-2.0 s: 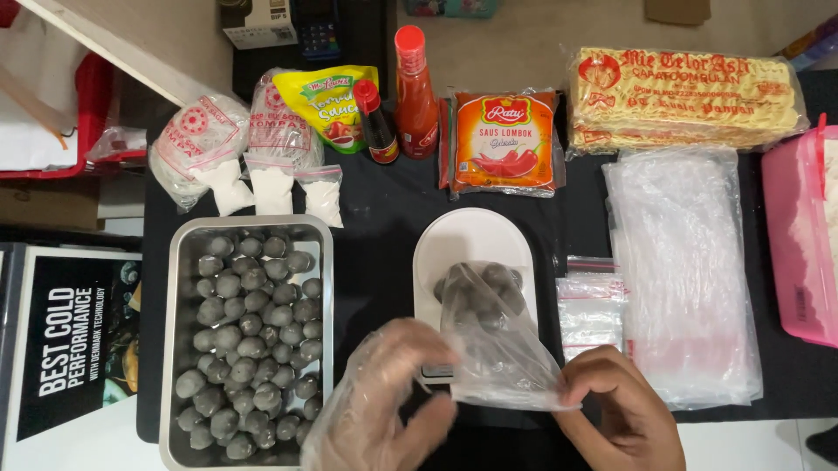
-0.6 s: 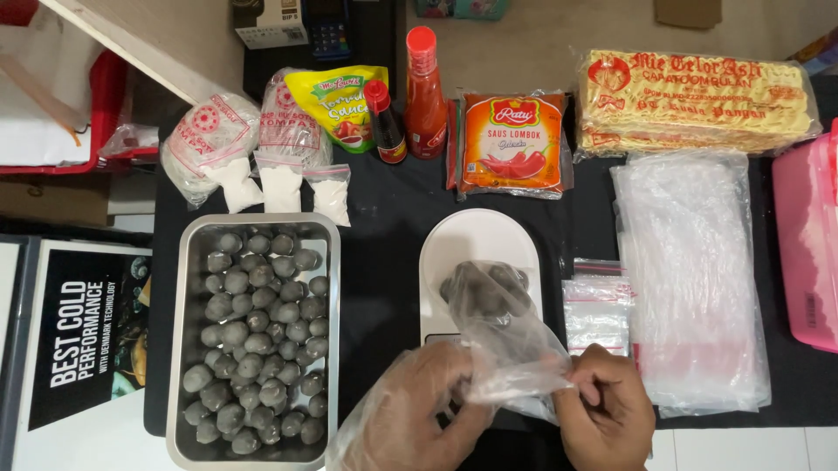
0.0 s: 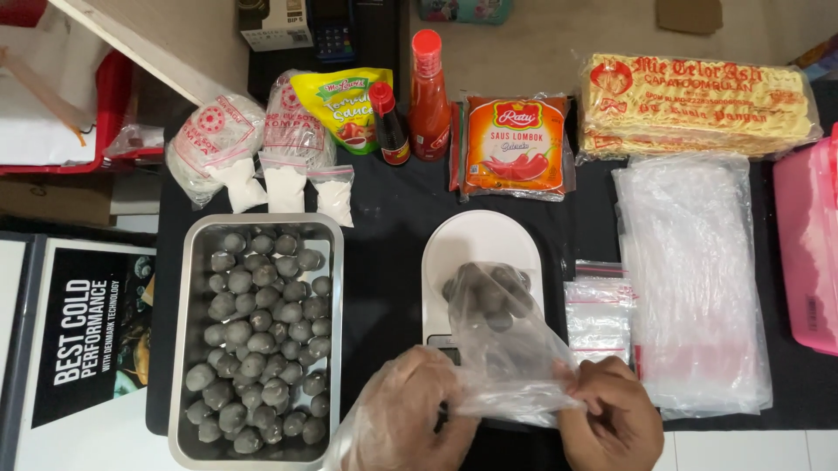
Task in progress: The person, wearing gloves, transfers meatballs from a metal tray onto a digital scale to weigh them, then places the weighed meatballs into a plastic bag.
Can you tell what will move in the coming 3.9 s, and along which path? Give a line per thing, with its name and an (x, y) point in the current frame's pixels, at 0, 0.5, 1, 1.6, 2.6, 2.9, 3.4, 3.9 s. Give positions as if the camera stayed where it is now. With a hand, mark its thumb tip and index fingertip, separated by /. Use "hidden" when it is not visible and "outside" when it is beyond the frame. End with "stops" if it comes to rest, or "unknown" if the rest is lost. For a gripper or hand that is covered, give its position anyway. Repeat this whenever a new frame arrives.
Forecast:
clear plastic bag of meatballs: (503, 330) (511, 334) (530, 353) (538, 357) (541, 265) (542, 290) (540, 291) (544, 303)
left hand: (470, 406)/(462, 399) (437, 424)/(478, 387) (486, 329)/(505, 327) (500, 419)/(504, 417) (506, 327)/(510, 280) (514, 379)/(474, 407) (507, 388)/(500, 388) (499, 374)/(456, 423)
right hand: (552, 373)/(571, 398) (557, 396)/(589, 401) (649, 453)/(640, 467) (643, 443)/(632, 407) (623, 315)/(635, 318) (623, 344)/(660, 400) (617, 380)/(676, 439) (622, 378)/(657, 427)

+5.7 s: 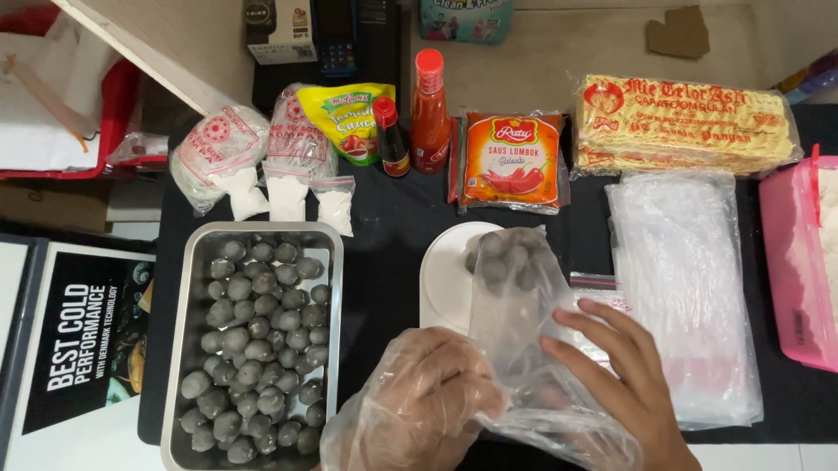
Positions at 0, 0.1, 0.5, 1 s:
left hand: (480, 385)/(459, 393) (498, 390)/(499, 392) (505, 391)/(516, 393) (506, 370)/(514, 388)
right hand: (559, 430)/(542, 348) outside/(552, 373) (519, 423)/(521, 418) (552, 428)/(554, 445)

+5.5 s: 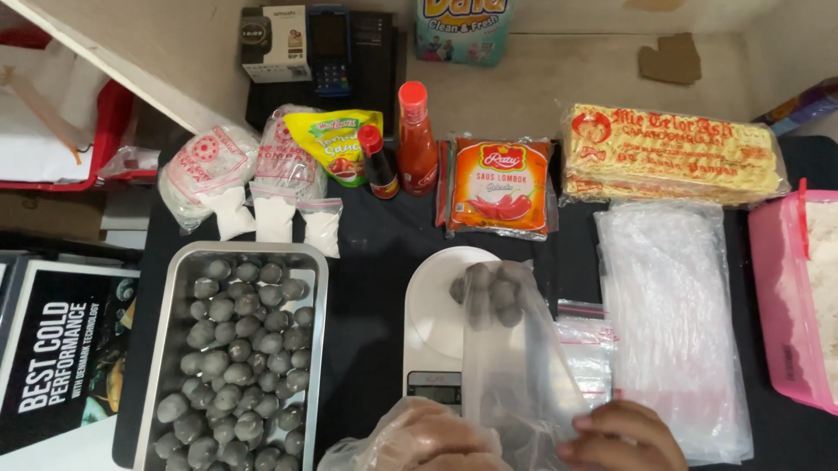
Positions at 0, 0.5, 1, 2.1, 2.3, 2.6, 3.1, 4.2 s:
clear plastic bag of meatballs: (511, 343) (499, 352) (505, 348) (492, 388) (522, 415) (509, 385) (530, 353) (504, 356)
left hand: (413, 444)/(383, 464) (414, 429)/(374, 455) (462, 428)/(465, 408) (482, 450)/(474, 423) (451, 457)/(485, 401) (461, 454)/(462, 347) outside/(506, 376) (493, 457)/(494, 357)
right hand: (568, 468)/(565, 454) outside/(535, 465) (531, 467)/(521, 453) (539, 451)/(509, 415) (528, 395)/(514, 337) (530, 376)/(509, 361) (573, 323)/(529, 306) (518, 406)/(527, 295)

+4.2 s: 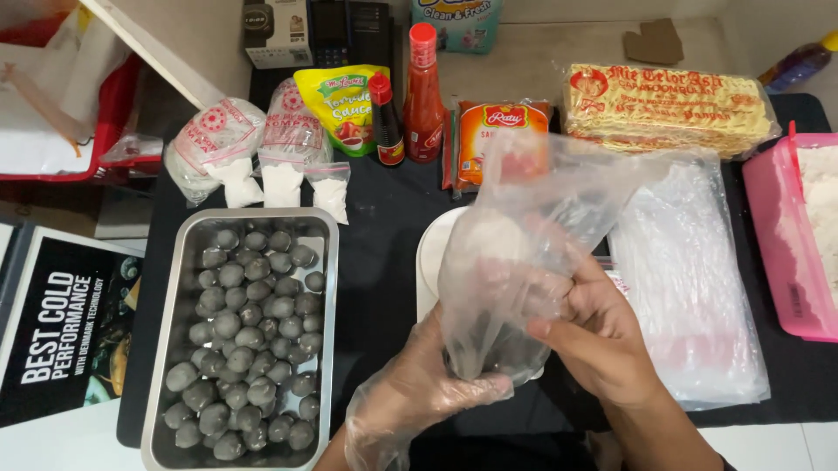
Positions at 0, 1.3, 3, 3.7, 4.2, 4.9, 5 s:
clear plastic bag of meatballs: (517, 281) (493, 287) (534, 268) (520, 303) (528, 291) (535, 281) (532, 279)
left hand: (513, 378)/(506, 292) (482, 342)/(482, 306) (449, 367)/(427, 304) (472, 353)/(444, 338) (490, 375)/(485, 321) (499, 402)/(438, 319) (494, 396)/(413, 333)
right hand: (535, 321)/(536, 223) (504, 369)/(496, 313) (584, 221)/(521, 210) (603, 268)/(537, 223) (591, 265)/(513, 228) (577, 234)/(507, 202) (581, 225)/(516, 194)

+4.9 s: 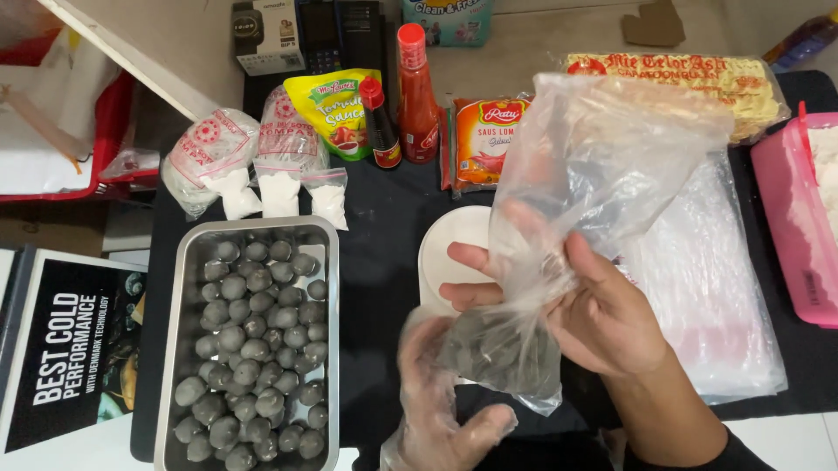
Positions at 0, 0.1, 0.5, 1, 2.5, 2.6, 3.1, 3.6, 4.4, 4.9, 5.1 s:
clear plastic bag of meatballs: (537, 285) (535, 283) (517, 284) (523, 293) (530, 305) (527, 308) (533, 319) (535, 319) (517, 310) (518, 309) (521, 304)
left hand: (505, 409)/(441, 325) (500, 402)/(416, 341) (500, 338)/(471, 352) (494, 383)/(490, 338) (495, 397)/(471, 292) (516, 378)/(488, 287) (527, 386)/(535, 331) (521, 373)/(529, 311) (508, 357)/(511, 315) (507, 352)/(517, 301) (505, 348)/(503, 292)
right hand: (578, 237)/(505, 205) (582, 227)/(514, 197) (573, 230)/(490, 208) (555, 276)/(483, 220) (558, 274)/(481, 254) (549, 275)/(482, 278) (536, 294)/(497, 277) (574, 272)/(520, 220) (565, 312)/(547, 274) (536, 283)/(527, 270) (544, 268)/(525, 246)

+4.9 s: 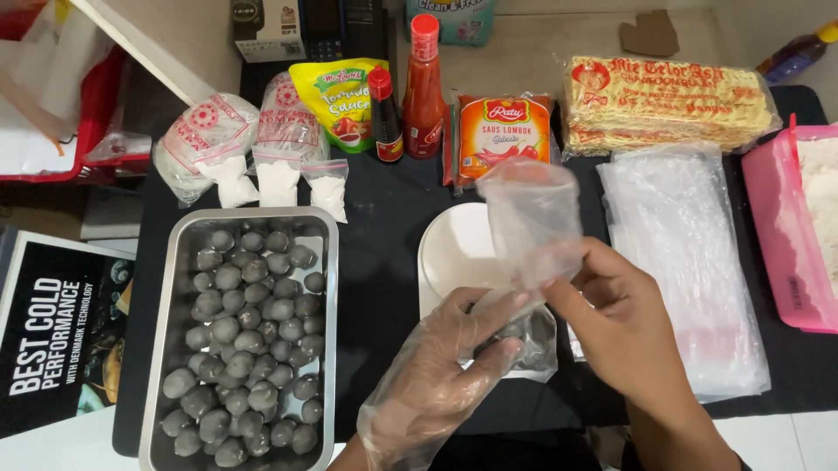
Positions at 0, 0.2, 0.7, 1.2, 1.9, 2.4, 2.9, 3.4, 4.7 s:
clear plastic bag of meatballs: (524, 304) (526, 299) (539, 366) (545, 369) (524, 359) (522, 368) (518, 381) (510, 345) (635, 213)
left hand: (512, 346)/(524, 295) (510, 342)/(509, 286) (499, 330)/(498, 269) (500, 340)/(524, 318) (507, 365)/(518, 315) (506, 379)/(525, 332) (519, 400)/(541, 360) (504, 353)/(495, 296) (534, 347)/(498, 277)
right hand: (542, 279)/(533, 265) (549, 263)/(530, 242) (585, 306)/(537, 310) (568, 354)/(577, 355) (531, 322)/(539, 313) (514, 333)/(511, 316) (516, 314)/(495, 285) (544, 316)/(516, 308) (646, 243)/(655, 175)

